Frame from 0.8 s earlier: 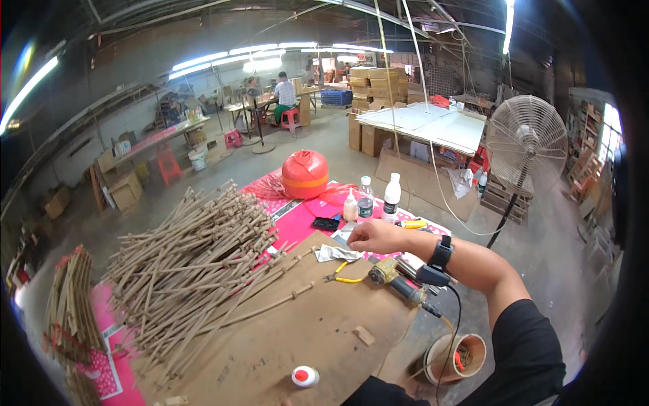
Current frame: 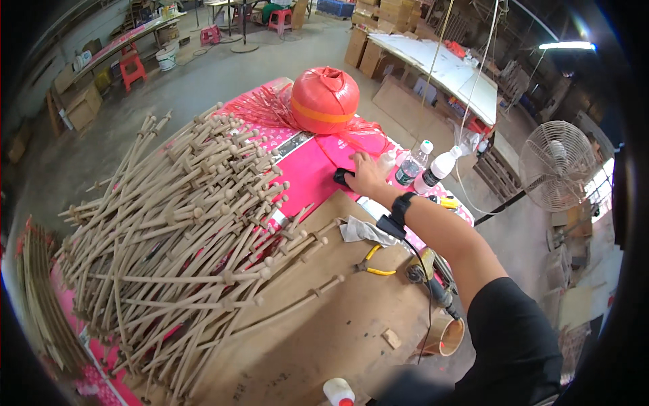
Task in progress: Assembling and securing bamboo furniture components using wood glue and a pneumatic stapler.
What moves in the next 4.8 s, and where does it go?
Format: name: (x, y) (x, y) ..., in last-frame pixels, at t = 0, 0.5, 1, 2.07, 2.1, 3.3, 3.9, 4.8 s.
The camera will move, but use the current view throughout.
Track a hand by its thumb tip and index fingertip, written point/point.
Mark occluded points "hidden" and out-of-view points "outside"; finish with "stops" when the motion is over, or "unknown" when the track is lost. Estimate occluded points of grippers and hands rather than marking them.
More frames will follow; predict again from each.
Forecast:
length of red plastic twine: (328, 157) (317, 158) (308, 160) hidden hidden hidden hidden hidden
left hand: (293, 405)/(259, 400) outside outside outside outside unknown
right hand: (347, 179)/(350, 163) (343, 159)/(344, 156) (307, 165)/(306, 170) outside outside unknown

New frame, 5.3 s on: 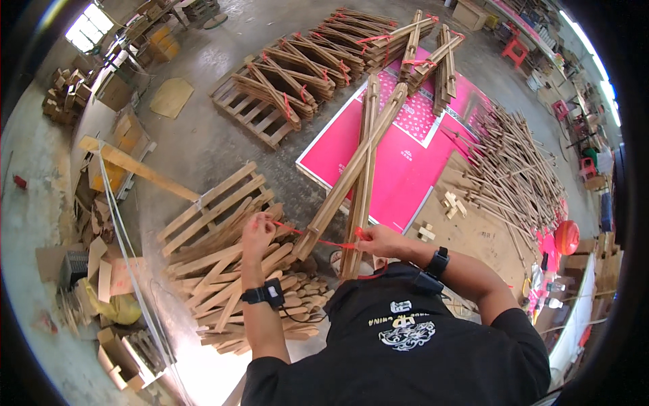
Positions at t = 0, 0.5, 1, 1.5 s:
length of red plastic twine: (333, 244) (332, 238) (320, 223) (325, 211)
left hand: (260, 213)/(269, 218) (301, 226)/(301, 227) (319, 237)/(313, 234) (313, 237)/(313, 236)
right hand: (355, 245)/(364, 249) (338, 238)/(348, 247) (311, 233)/(317, 242) (315, 231)/(316, 229)

